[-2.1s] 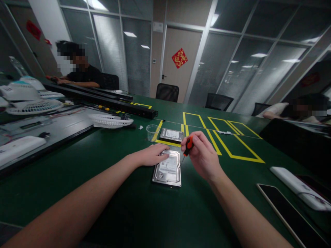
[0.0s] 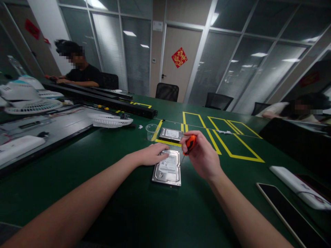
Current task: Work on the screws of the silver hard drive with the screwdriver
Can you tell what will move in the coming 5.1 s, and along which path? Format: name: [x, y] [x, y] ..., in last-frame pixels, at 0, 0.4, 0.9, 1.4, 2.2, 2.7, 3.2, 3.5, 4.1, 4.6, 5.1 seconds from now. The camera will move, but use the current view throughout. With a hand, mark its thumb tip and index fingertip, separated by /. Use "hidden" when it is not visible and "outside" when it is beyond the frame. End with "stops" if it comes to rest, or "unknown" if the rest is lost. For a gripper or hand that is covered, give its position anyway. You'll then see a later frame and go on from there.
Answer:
right hand: [196, 134]/[188, 136] [192, 137]/[192, 139] [194, 135]/[191, 140] [198, 134]/[188, 138] [194, 135]/[188, 141] [198, 134]/[188, 138] [193, 136]/[191, 138] [194, 135]/[189, 141] [197, 134]/[188, 139] [195, 136]/[190, 137] [192, 138]/[193, 141]

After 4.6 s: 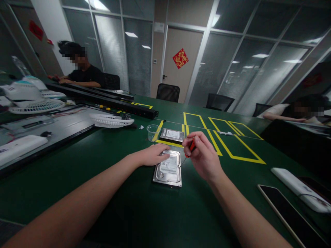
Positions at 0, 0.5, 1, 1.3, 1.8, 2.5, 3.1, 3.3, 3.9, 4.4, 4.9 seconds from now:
right hand: [196, 136]/[191, 138] [193, 139]/[194, 142] [197, 136]/[190, 141] [194, 139]/[194, 141] [194, 138]/[194, 142] [195, 138]/[193, 143] [197, 137]/[190, 142] [194, 139]/[194, 143] [197, 137]/[190, 143] [201, 135]/[192, 139] [195, 139]/[196, 143]

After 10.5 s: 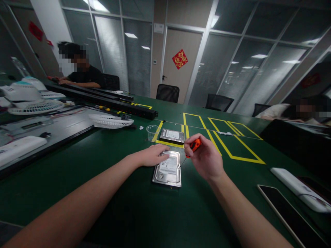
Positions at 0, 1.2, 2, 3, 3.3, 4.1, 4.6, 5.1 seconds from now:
right hand: [199, 136]/[191, 142] [196, 138]/[193, 145] [200, 137]/[192, 146] [195, 139]/[188, 145] [194, 140]/[190, 147] [199, 136]/[192, 147] [195, 139]/[192, 148] [194, 140]/[190, 148]

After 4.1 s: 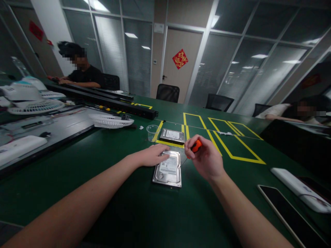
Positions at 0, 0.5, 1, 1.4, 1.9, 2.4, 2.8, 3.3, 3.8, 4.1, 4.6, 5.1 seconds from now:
right hand: [199, 136]/[192, 147] [195, 139]/[193, 148] [194, 140]/[191, 148] [198, 135]/[190, 149] [194, 139]/[190, 148] [194, 140]/[188, 147] [196, 139]/[194, 151] [195, 139]/[193, 149] [197, 139]/[193, 148] [194, 140]/[192, 146] [193, 142]/[191, 149] [200, 137]/[193, 148]

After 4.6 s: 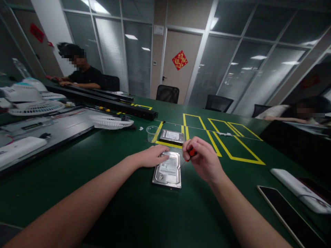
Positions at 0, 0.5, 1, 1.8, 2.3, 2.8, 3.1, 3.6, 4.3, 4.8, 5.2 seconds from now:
right hand: [192, 143]/[190, 150] [199, 138]/[192, 149] [194, 142]/[192, 148] [193, 140]/[190, 146] [196, 138]/[189, 145] [197, 137]/[189, 143] [195, 138]/[187, 145] [193, 139]/[189, 144] [194, 138]/[189, 145] [197, 136]/[188, 142] [195, 137]/[192, 142]

